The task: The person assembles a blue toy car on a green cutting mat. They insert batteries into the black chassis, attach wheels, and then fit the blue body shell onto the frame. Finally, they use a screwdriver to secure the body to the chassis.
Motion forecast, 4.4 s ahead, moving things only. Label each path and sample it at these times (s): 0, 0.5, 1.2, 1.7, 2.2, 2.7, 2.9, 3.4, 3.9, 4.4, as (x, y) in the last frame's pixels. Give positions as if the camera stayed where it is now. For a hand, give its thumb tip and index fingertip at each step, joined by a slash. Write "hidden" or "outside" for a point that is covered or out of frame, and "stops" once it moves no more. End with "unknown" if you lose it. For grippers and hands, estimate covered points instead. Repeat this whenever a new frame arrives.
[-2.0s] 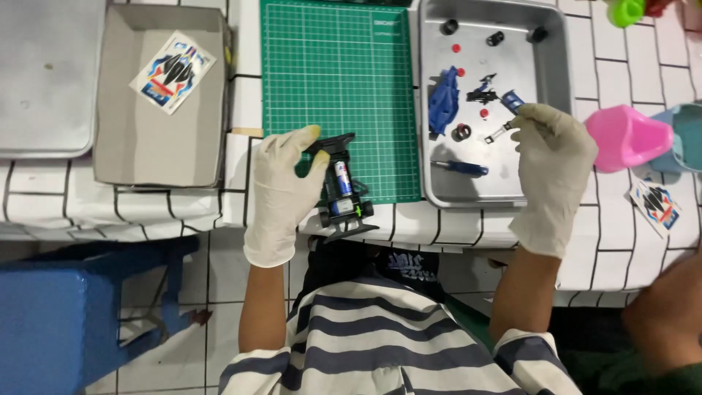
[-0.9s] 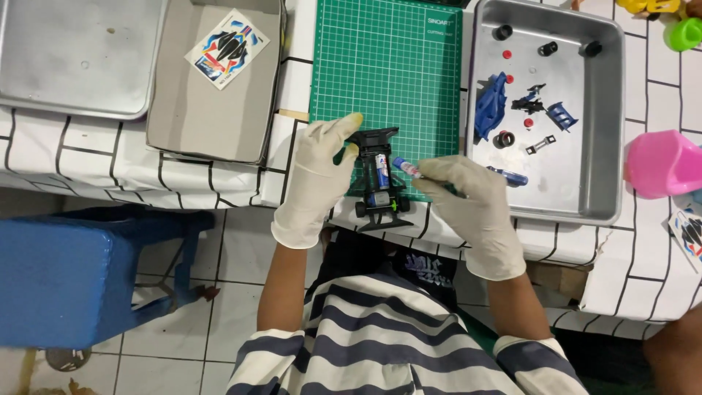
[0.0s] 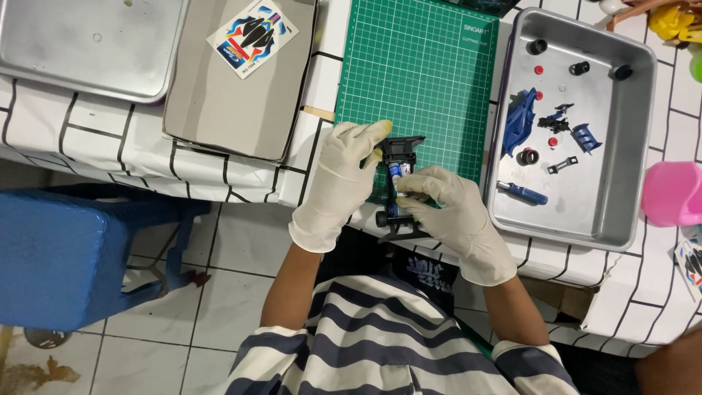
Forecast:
black toy car chassis: (400, 188) (402, 186) (400, 187) (402, 189) (410, 178) (411, 175) (409, 176) stops
left hand: (379, 153)/(387, 131) (380, 155)/(386, 134) (379, 155)/(386, 135) (380, 142)/(389, 121) (398, 169)/(391, 143) (398, 149)/(389, 139) (392, 150)/(390, 143) (392, 150)/(393, 153) (396, 150)/(391, 144) (393, 148)/(387, 139)
right hand: (393, 201)/(396, 184) (388, 203)/(394, 184) (409, 194)/(396, 185) (425, 193)/(408, 194) (415, 168)/(428, 146) (422, 167)/(439, 145) (418, 168)/(433, 145) (417, 170)/(427, 147) (414, 169)/(421, 149) (413, 169)/(417, 154)

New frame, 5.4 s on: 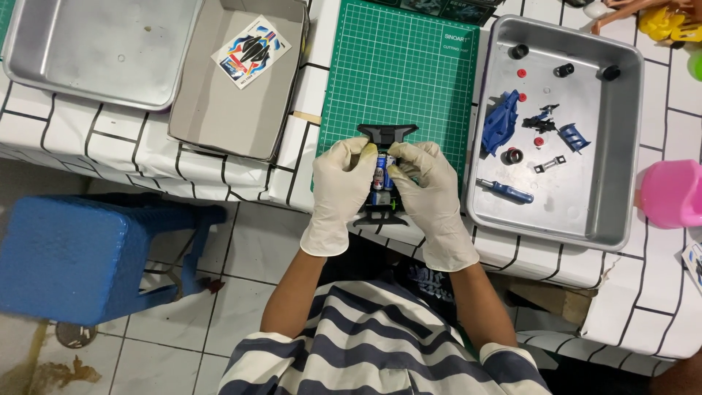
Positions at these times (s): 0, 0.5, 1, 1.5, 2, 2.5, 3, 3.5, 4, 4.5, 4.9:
blue and white AA battery: (380, 172) (379, 171) (378, 172) (380, 172) (378, 174) (428, 178) (481, 182) (539, 186) (543, 191) stops
blue and white AA battery: (389, 171) (389, 170) (389, 171) (391, 168) hidden hidden hidden hidden hidden (585, 226) (585, 226)
right hand: (392, 168)/(392, 151) (390, 167)/(392, 151) (390, 167)/(392, 151) (390, 168)/(407, 137) (390, 168)/(389, 141) (382, 167)/(386, 156) (385, 172)/(388, 168) (549, 184)/(594, 172) (522, 167)/(539, 141) (395, 171)/(392, 146) (395, 172)/(394, 147)

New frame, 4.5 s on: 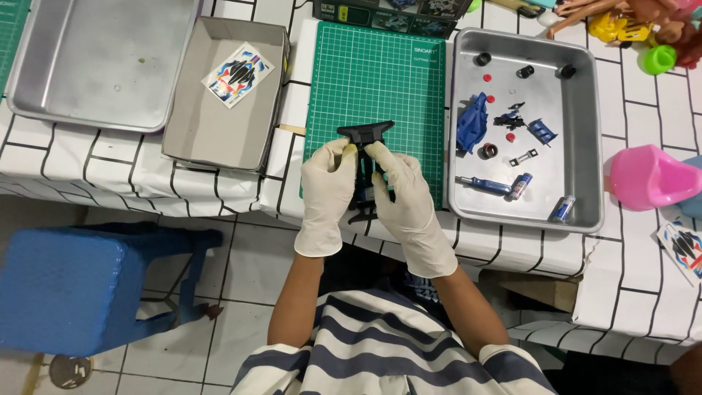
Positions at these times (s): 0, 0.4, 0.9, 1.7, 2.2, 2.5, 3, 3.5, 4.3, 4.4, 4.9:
tiny black plastic piece: hidden hidden hidden hidden (503, 115) (502, 113) (440, 136) (405, 144) (391, 150) (383, 155) (378, 154)
right hand: (378, 171)/(372, 146) (378, 172)/(374, 147) (375, 182)/(370, 156) (528, 143)/(527, 126) (514, 132)/(515, 113) (512, 127)/(515, 102) (433, 142)/(443, 111) (409, 150)/(403, 135) (394, 156)/(395, 135) (387, 160)/(384, 142) (397, 166)/(385, 143)

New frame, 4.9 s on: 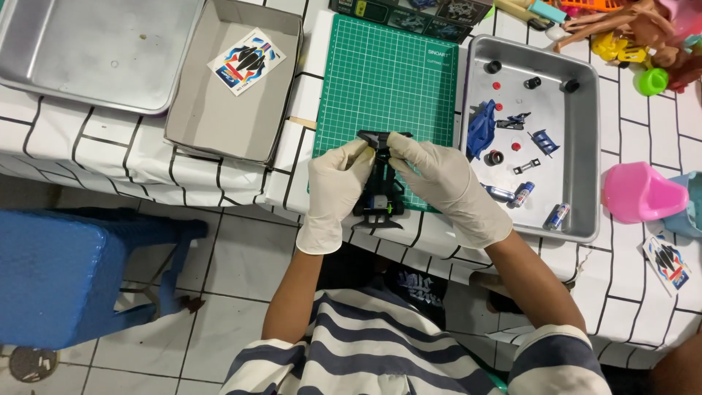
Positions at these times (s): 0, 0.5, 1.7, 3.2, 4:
tiny black plastic piece: (386, 153) (409, 146) (384, 155) (408, 141) hidden
right hand: (405, 166)/(396, 142) (409, 156)/(426, 117) (387, 159)/(400, 127) (411, 154)/(425, 114) (391, 192)/(373, 147)

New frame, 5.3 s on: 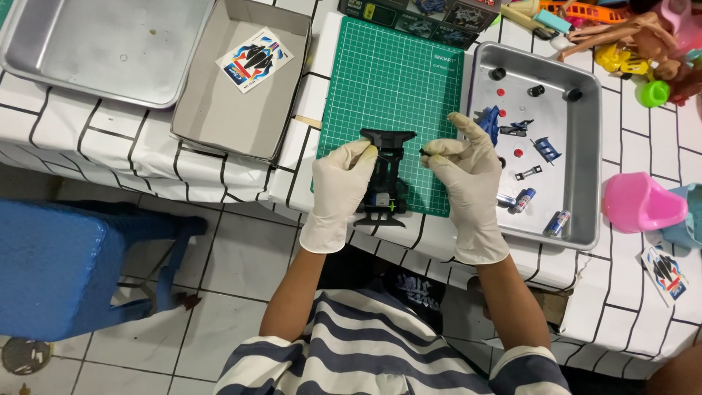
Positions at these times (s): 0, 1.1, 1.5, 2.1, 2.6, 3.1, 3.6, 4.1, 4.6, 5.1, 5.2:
tiny black plastic piece: (423, 153) (397, 153) (388, 154) (385, 158) (386, 157) hidden hidden hidden hidden hidden hidden
black plastic gear cover: (512, 131) (512, 131) (512, 131) (512, 131) (512, 131) (512, 131) (514, 130) (515, 126) (522, 137) (525, 137) (506, 141)
right hand: (425, 159)/(453, 117) (401, 159)/(413, 126) (396, 157)/(403, 130) (393, 161)/(434, 126) (387, 161)/(403, 131) (384, 164)/(397, 133) (506, 139)/(508, 123) (509, 133)/(504, 112) (525, 148)/(527, 122) (530, 153)/(536, 132) (509, 160)/(517, 133)

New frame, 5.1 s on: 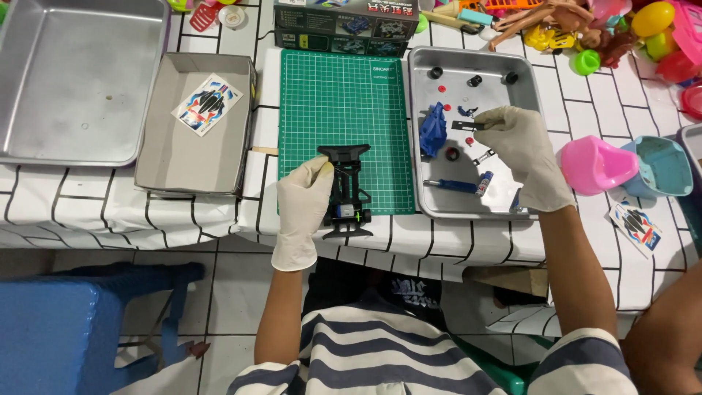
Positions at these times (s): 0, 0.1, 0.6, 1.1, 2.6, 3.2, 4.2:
black toy car chassis: (347, 191) (346, 191) (347, 193) (346, 196) (351, 197) (360, 191) (361, 196)
black plastic gear cover: (467, 126) (446, 134) (349, 166) (346, 170) (349, 174) (359, 187) (361, 195)
left hand: (333, 167)/(329, 157) (330, 164)/(328, 157) (337, 164)/(332, 158) (337, 169)/(331, 163) (337, 168)/(334, 161) (349, 193)/(344, 176) (358, 196)/(349, 170)
right hand: (477, 140)/(477, 120) (455, 150)/(456, 125) (358, 180)/(353, 160) (360, 179)/(359, 150) (364, 171)/(365, 166) (359, 180)/(368, 170) (369, 186)/(375, 175)

